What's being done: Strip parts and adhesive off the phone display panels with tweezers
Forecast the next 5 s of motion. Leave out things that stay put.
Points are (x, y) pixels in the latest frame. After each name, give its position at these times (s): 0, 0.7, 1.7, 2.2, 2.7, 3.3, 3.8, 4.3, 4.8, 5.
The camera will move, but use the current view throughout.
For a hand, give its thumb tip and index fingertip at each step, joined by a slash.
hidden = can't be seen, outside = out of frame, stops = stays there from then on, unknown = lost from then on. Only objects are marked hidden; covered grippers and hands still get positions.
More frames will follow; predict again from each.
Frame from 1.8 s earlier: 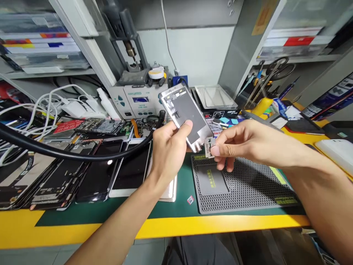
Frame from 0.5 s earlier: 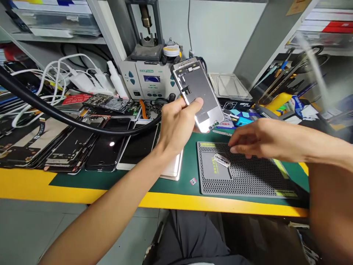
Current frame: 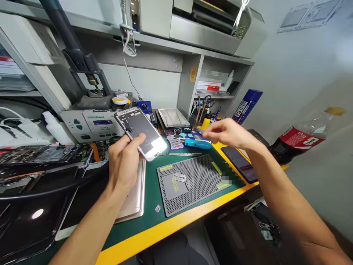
phone display panel: (141, 133) (136, 135) hidden hidden (133, 134) (165, 152) (168, 153) (168, 156) (168, 151) (165, 152)
metal tweezers: (185, 154) (193, 149) (159, 169) (157, 173) (173, 154) (185, 141) (186, 141) (187, 142) (189, 138) (189, 138)
small red and white sticker: (158, 208) (158, 208) (158, 208) (157, 210) (164, 192) (168, 168) (165, 172) (165, 169) (167, 160) (168, 156)
left hand: (147, 135)/(144, 139) (139, 137)/(136, 144) unknown
right hand: (201, 135)/(204, 139) (181, 173)/(187, 172) (143, 189)/(153, 183) (143, 195)/(151, 187) (155, 166)/(161, 165) (172, 146)/(180, 146) (172, 148)/(180, 149) (176, 144)/(182, 146) (180, 136)/(187, 142) (183, 133)/(189, 139)

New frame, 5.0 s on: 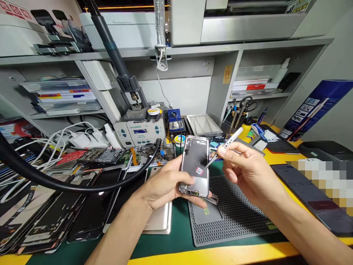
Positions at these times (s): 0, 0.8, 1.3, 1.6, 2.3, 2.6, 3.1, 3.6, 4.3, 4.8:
phone display panel: (195, 166) (206, 157) (209, 157) (213, 157) stops
metal tweezers: (223, 149) (234, 144) (232, 149) (231, 151) stops
small red and white sticker: (199, 171) (202, 158) (196, 157) (192, 160) stops
left hand: (199, 180)/(205, 160) (199, 163)/(202, 156) (205, 165)/(211, 154) (207, 168)/(215, 154) (210, 169)/(213, 156) (212, 170)/(212, 156) (208, 166)/(213, 155) (212, 169)/(213, 157) (208, 168)/(214, 154) (208, 168)/(214, 154)
right hand: (218, 148)/(226, 155) (228, 143)/(229, 149) (221, 148)/(225, 152) (222, 153)/(222, 159) (221, 153)/(218, 159) (221, 154)/(221, 159) stops

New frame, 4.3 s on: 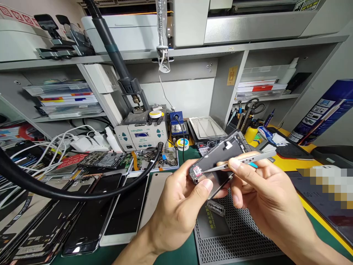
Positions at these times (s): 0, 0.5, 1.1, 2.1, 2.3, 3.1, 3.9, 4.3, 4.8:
left hand: (215, 179)/(221, 163) (215, 179)/(222, 163) (217, 180)/(221, 164) (215, 179)/(221, 163) (216, 180)/(221, 162) (214, 176)/(222, 163) (205, 173)/(220, 166) (206, 174)/(220, 168) (205, 175)/(211, 183)

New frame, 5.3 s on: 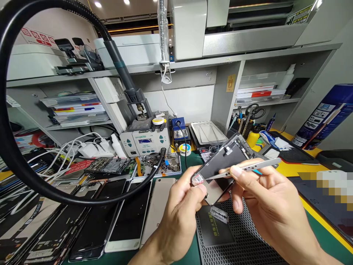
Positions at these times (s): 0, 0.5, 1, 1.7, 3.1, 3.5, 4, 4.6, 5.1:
metal tweezers: (243, 169) (243, 169) (244, 169) (244, 170) (244, 170) (244, 170) (246, 170) (248, 171) (263, 165)
left hand: (205, 181)/(215, 185) (206, 180)/(216, 179) (209, 180)/(218, 172) (210, 182)/(221, 182) (210, 181)/(218, 171) (209, 181)/(219, 174) (209, 182)/(220, 176) (208, 180)/(214, 172) (209, 178)/(218, 171)
right hand: (233, 170)/(230, 172) (233, 169)/(232, 173) (233, 169)/(232, 172) (235, 170)/(233, 171) (235, 170)/(237, 172) (236, 171)/(236, 171) (236, 171)/(237, 171) (236, 172)/(237, 173) (247, 166)/(247, 163)

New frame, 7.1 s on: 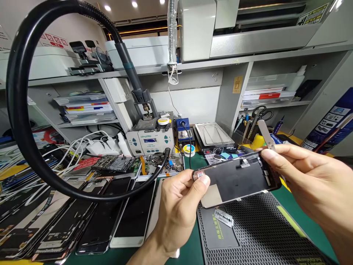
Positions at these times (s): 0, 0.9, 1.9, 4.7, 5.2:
phone display panel: (236, 179) (233, 180) (228, 171) (223, 180) (222, 178)
metal tweezers: (271, 147) (267, 146) (257, 146) hidden (260, 153)
small red and white sticker: (201, 174) (197, 173) (195, 163) (190, 170) (189, 170)
left hand: (206, 176)/(201, 198) (202, 174)/(192, 194) (196, 168)/(199, 176) (196, 177)/(194, 182) (190, 174)/(191, 185)
right hand: (260, 154)/(257, 158) (259, 157)/(255, 157) (252, 148)/(245, 157) unknown

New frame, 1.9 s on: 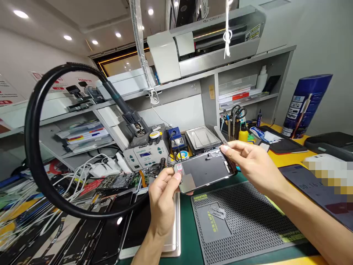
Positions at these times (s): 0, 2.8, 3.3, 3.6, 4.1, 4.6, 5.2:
phone display panel: (205, 169) (196, 177) (200, 176) (198, 178) (203, 178) stops
small red and white sticker: (179, 167) (172, 174) (171, 174) (170, 174) (172, 175) (174, 177) (174, 177)
left hand: (179, 172)/(184, 178) (175, 178)/(176, 184) (171, 177)/(176, 187) (170, 175)/(174, 191) (172, 173)/(170, 195) (162, 176)/(168, 197) (161, 177)/(167, 197)

